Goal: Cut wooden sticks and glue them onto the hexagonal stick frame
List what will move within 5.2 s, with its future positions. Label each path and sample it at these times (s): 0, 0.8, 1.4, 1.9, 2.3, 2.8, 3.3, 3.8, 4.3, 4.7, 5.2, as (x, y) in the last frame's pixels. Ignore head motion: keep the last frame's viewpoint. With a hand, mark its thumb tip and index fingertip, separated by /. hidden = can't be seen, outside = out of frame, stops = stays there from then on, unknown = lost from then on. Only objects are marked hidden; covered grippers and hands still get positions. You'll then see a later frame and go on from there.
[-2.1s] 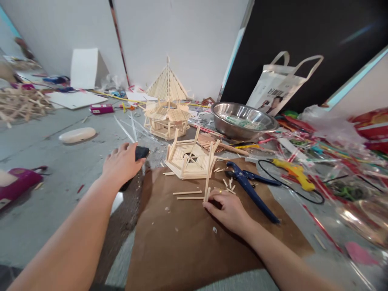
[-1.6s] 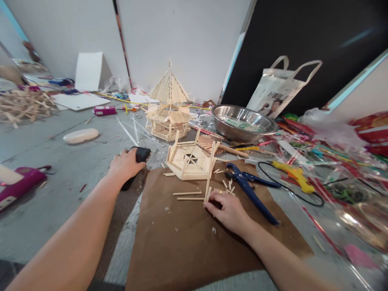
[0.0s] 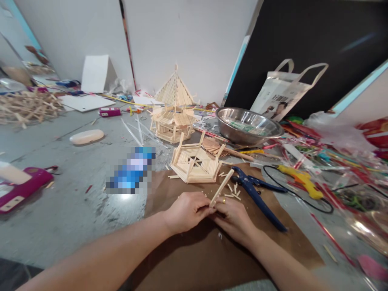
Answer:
long wooden stick: (221, 188) (222, 178) (212, 169) (210, 168) (209, 167) (210, 168) (233, 175) (235, 184) (234, 187) (233, 188) (227, 185)
left hand: (213, 209)/(210, 213) (211, 202)/(212, 203) (208, 196)/(197, 202) (207, 193)/(199, 202) (206, 193)/(200, 201) (207, 194)/(200, 201) (211, 213)/(209, 207) (210, 205)/(210, 208) (209, 207)/(206, 212) stops
right hand: (210, 212)/(209, 215) (88, 231)/(112, 210) (76, 229)/(111, 211) (80, 229)/(111, 210) (81, 230)/(112, 211) (82, 228)/(112, 210) (186, 219)/(180, 221) (212, 201)/(207, 193) (209, 204)/(202, 196) (208, 205)/(206, 199) (208, 205)/(204, 196)

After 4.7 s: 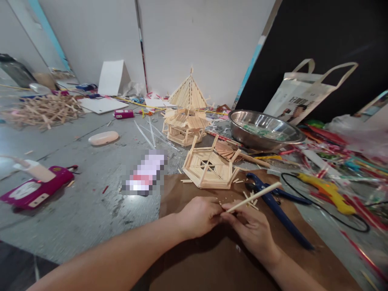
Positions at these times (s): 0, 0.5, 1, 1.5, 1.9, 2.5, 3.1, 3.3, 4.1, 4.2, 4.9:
blue-handled cutters: (271, 199) (271, 199) (273, 201) (273, 198) (275, 194) (240, 211) (240, 216) (240, 218) (238, 205) (239, 202) (236, 201)
long wooden stick: (253, 198) (245, 194) (236, 191) (221, 183) (224, 187) (238, 203) (240, 206) (242, 207) (243, 184) (246, 180) (254, 183)
short wooden stick: hidden hidden (223, 211) (218, 206) (219, 215) (220, 232) (219, 234) (218, 235) (223, 208) (224, 204) (221, 197)
left hand: (227, 216)/(220, 221) (225, 216)/(222, 220) (228, 218)/(217, 224) (224, 210)/(221, 216) (227, 215)/(221, 224) (230, 232)/(224, 241) (229, 233)/(223, 245) (230, 234)/(223, 246) (229, 212)/(224, 221) (228, 210)/(224, 212) (222, 203)/(217, 210)
right hand: (225, 215)/(223, 209) (226, 215)/(221, 205) (261, 202)/(268, 186) (274, 206)/(273, 188) (277, 203)/(268, 181) (251, 221)/(236, 201) (250, 224)/(238, 208) (250, 225)/(238, 209) (247, 217)/(244, 206) (246, 215)/(244, 205) (242, 213)/(238, 196)

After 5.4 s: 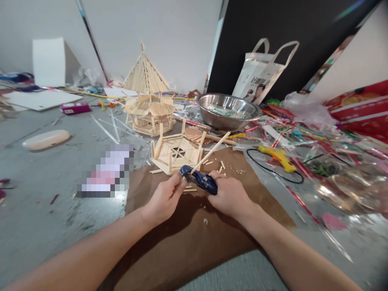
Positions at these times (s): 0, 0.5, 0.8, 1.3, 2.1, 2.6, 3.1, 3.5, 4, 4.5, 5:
long wooden stick: (207, 156) (205, 153) (211, 157) (212, 159) (210, 166) (220, 171) (224, 173) (224, 173) (223, 173) (223, 173) (220, 171)
short wooden stick: (183, 175) (182, 173) (183, 172) (183, 177) hidden hidden hidden hidden hidden (177, 182) (177, 181)
right hand: (207, 190)/(209, 183) (207, 186)/(208, 177) (207, 185)/(206, 171) (207, 188)/(203, 172) stops

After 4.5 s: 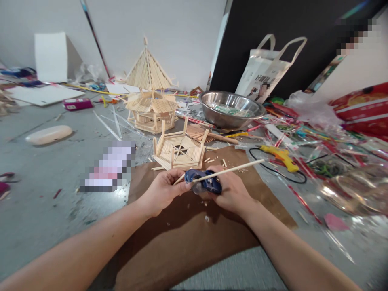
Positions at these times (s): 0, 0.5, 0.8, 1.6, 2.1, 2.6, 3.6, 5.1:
long wooden stick: (226, 171) (223, 169) (221, 164) (217, 162) (217, 162) (217, 162) (217, 162) (220, 159)
left hand: (191, 184)/(188, 183) (192, 184)/(187, 185) (192, 182)/(184, 188) (191, 179)/(186, 190) (192, 181)/(184, 188) (192, 181)/(182, 189) (191, 181)/(184, 189) (190, 177)/(190, 188)
right hand: (205, 191)/(205, 173) (207, 189)/(205, 172) (209, 189)/(205, 172) (210, 187)/(206, 171) stops

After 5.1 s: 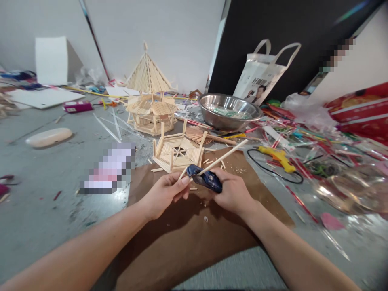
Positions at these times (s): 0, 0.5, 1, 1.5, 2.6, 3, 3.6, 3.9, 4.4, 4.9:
blue-handled cutters: (207, 179) (209, 174) (203, 180) (206, 181) (216, 203) stops
long wooden stick: (218, 160) (212, 158) (214, 159) (215, 162) (204, 173) (204, 172) (205, 172) (205, 172) (207, 174) (205, 172)
left hand: (189, 178)/(190, 189) (189, 182)/(191, 173) (189, 180)/(192, 187) (191, 182)/(191, 192) (188, 185)/(187, 193) stops
right hand: (211, 188)/(207, 175) (214, 184)/(214, 176) (209, 190)/(206, 177) (210, 192)/(207, 180) (208, 208)/(212, 215) stops

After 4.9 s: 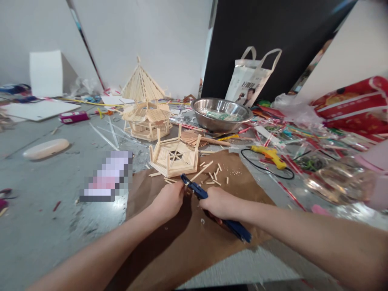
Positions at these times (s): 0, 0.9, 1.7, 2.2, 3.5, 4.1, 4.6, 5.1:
blue-handled cutters: (210, 202) (212, 203) (246, 167) (246, 174) stops
long wooden stick: (199, 173) (218, 139) (218, 139) (217, 141) (209, 172) (212, 169) (206, 179) (200, 189)
left hand: (184, 187)/(184, 194) (185, 185)/(185, 194) (186, 195)/(184, 198) (188, 197)/(184, 201) (189, 207)/(179, 205) (179, 187)/(174, 188) (185, 178)/(183, 189) (195, 193)/(190, 205)
right hand: (204, 206)/(209, 213) (205, 209)/(209, 216) (232, 167)/(247, 163) (226, 153)/(227, 149) (218, 165)/(218, 165) (224, 164)/(223, 165) (212, 172)/(209, 173) (206, 176)/(204, 178)

